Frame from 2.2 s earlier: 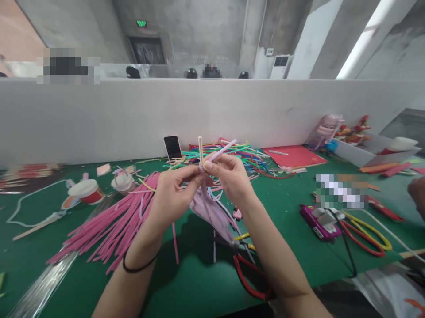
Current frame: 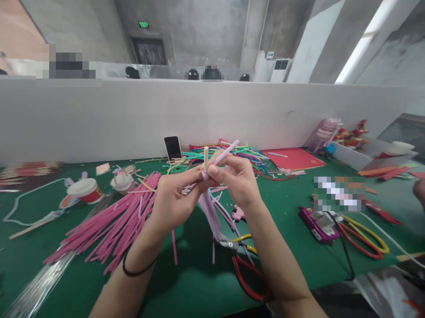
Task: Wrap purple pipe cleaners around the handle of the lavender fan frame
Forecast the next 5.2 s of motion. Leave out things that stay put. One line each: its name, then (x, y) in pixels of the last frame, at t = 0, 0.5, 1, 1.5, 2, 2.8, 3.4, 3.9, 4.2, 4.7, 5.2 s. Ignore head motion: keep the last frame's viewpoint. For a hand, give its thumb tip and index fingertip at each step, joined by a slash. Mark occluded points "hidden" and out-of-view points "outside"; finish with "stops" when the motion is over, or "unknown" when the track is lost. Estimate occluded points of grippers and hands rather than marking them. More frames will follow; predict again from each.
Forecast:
lavender fan frame with wooden handle: (209, 208) (199, 211) (211, 207) (213, 217) (205, 213) (205, 219) (213, 209) (208, 213) (197, 217) (207, 207) (202, 228)
coiled purple pipe cleaner: (218, 160) (219, 159) (219, 154) (216, 159) (214, 160) (214, 167) (215, 160) (216, 165) (212, 162) (211, 165) (209, 174)
left hand: (214, 181)/(218, 180) (210, 178)/(209, 177) (215, 173)/(208, 169) (212, 176)/(214, 177) (210, 176)/(214, 182) (214, 188)/(215, 191) (209, 176)/(210, 167) (211, 178)/(212, 173) (209, 173)/(210, 175) (209, 175)/(211, 172) (209, 188)/(211, 197)
right hand: (205, 169)/(206, 172) (207, 165)/(209, 169) (208, 159)/(207, 163) (207, 164)/(207, 168) (207, 166)/(207, 169) (205, 172)/(207, 179) (206, 162)/(207, 169) (208, 164)/(211, 170) (205, 164)/(207, 169) (205, 164)/(210, 169) (207, 177)/(211, 179)

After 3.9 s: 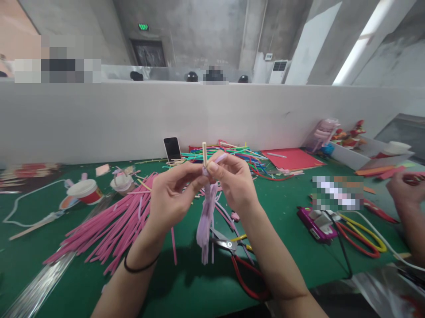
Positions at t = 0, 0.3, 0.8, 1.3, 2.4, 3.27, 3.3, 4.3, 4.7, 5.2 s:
lavender fan frame with wooden handle: (207, 212) (196, 216) (205, 207) (201, 226) (207, 214) (199, 224) (198, 224) (209, 210) (209, 213) (206, 206)
coiled purple pipe cleaner: (214, 165) (210, 163) (210, 165) (207, 174) (206, 167) (204, 171) (203, 171) (202, 166) stops
left hand: (210, 178)/(211, 173) (208, 173)/(208, 175) (207, 175)/(209, 172) (207, 187)/(210, 196) (215, 173)/(215, 176) (209, 176)/(211, 181) (209, 177)/(211, 182) (205, 175)/(206, 168) (206, 173)/(207, 165) (204, 172)/(206, 163)
right hand: (207, 164)/(209, 170) (204, 164)/(205, 170) (204, 164)/(208, 170) (205, 176)/(210, 179) (207, 162)/(208, 164) (205, 166)/(205, 166) (205, 166)/(204, 167) (200, 163)/(200, 162) stops

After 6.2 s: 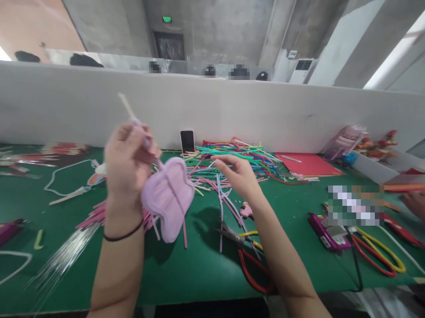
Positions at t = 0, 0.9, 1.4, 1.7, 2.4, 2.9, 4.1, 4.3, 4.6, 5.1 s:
lavender fan frame with wooden handle: (167, 190) (112, 192) (114, 189) (132, 190) (175, 185) (186, 187) (196, 198) (194, 198) (189, 194) (176, 185)
coiled purple pipe cleaner: (137, 126) (78, 143) (85, 141) (114, 143) (171, 150) (185, 155) (197, 156) (195, 154) (187, 151) (174, 150)
long purple pipe cleaner: (221, 210) (221, 210) (221, 210) (221, 210) (221, 210) (221, 191) (234, 232) (231, 232) (228, 229) (211, 208)
short lavender pipe cleaner piece: hidden hidden (195, 214) (208, 207) stops
left hand: (145, 128)/(141, 133) (68, 123)/(79, 130) (75, 122)/(86, 129) (109, 124)/(116, 129) (173, 135)/(175, 137) (190, 141)/(192, 142) (201, 146)/(201, 146) (199, 146)/(200, 146) (191, 141)/(189, 142) (178, 137)/(178, 139)
right hand: (215, 163)/(210, 163) (159, 226)/(168, 226) (194, 215)/(199, 221) (220, 186)/(223, 188) (215, 180)/(220, 179) (219, 156)/(219, 167) (238, 222)/(230, 221) (237, 234)/(231, 235) (230, 233)/(226, 233) (219, 209)/(213, 212)

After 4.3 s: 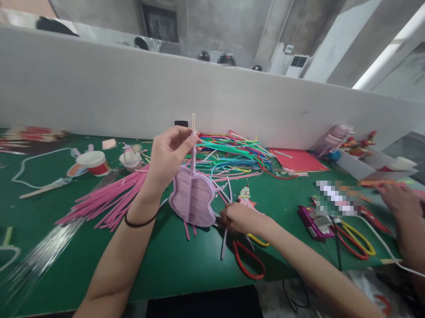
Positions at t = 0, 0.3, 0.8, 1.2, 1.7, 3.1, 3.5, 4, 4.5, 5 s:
lavender fan frame with wooden handle: (193, 193) (187, 189) (172, 178) (193, 188) (212, 194) (212, 195) (212, 195) (214, 198) (217, 198) (224, 205)
coiled purple pipe cleaner: (194, 146) (185, 142) (171, 141) (197, 147) (214, 155) (213, 156) (212, 156) (213, 162) (217, 167) (222, 187)
long purple pipe cleaner: (226, 225) (223, 223) (210, 203) (388, 152) (322, 211) (317, 185) (310, 197) (318, 156) (315, 148) (289, 146)
left hand: (199, 136)/(199, 137) (190, 131)/(188, 132) (176, 126)/(174, 129) (206, 132)/(203, 133) (224, 146)/(221, 145) (217, 139)/(214, 146) (217, 140)/(213, 147) (220, 144)/(217, 145) (225, 152)/(218, 157) (235, 169)/(239, 161)
right hand: (232, 227)/(226, 228) (225, 227)/(221, 226) (217, 204)/(211, 207) (282, 139)/(279, 131) (257, 172)/(248, 153) (240, 159)/(230, 151) (224, 156)/(221, 154) (227, 149)/(227, 152) (220, 157)/(226, 156) (224, 173)/(225, 166)

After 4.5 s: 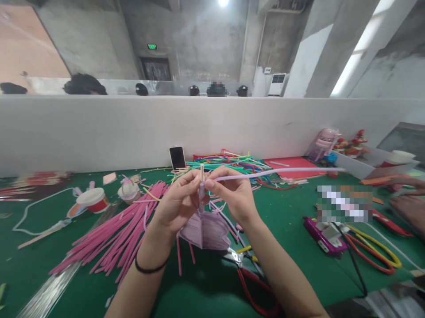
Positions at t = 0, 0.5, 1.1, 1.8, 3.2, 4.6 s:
lavender fan frame with wooden handle: (203, 226) (207, 233) (210, 230) (215, 223) (222, 221) (221, 231)
coiled purple pipe cleaner: (202, 193) (205, 214) (209, 203) (213, 192) (221, 195) hidden
long purple pipe cleaner: (272, 172) (249, 174) (271, 170) (284, 161) (307, 146) (252, 160)
left hand: (206, 179)/(203, 183) (213, 196)/(223, 185) unknown
right hand: (203, 184)/(209, 182) (204, 201)/(206, 193) (209, 192)/(208, 186) (214, 177)/(217, 178) (222, 187)/(222, 184) (221, 176)/(219, 176)

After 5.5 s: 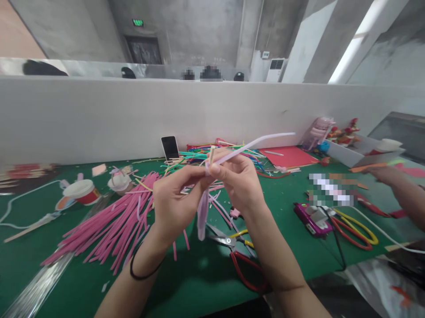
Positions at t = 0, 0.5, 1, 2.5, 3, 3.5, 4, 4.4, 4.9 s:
lavender fan frame with wooden handle: (203, 210) (207, 208) (202, 206) (192, 237) (197, 216) (205, 221) (195, 226) (203, 222) (194, 222)
long purple pipe cleaner: (252, 143) (285, 151) (288, 208) (271, 147) (241, 129) (262, 148) (257, 136) (244, 137) (244, 138)
left hand: (213, 177)/(215, 175) (214, 183)/(220, 180) (209, 174)/(204, 159) (214, 173)/(210, 168) (211, 181)/(214, 179) (213, 177)/(214, 174) (213, 183)/(218, 189) (211, 178)/(212, 174) (209, 174)/(208, 175)
right hand: (207, 167)/(210, 163) (210, 166)/(214, 163) (209, 163)/(206, 161) (209, 160)/(210, 160) (210, 168)/(209, 168) (205, 168)/(206, 165) (208, 171)/(209, 174) (209, 164)/(210, 167) (204, 161)/(205, 164)

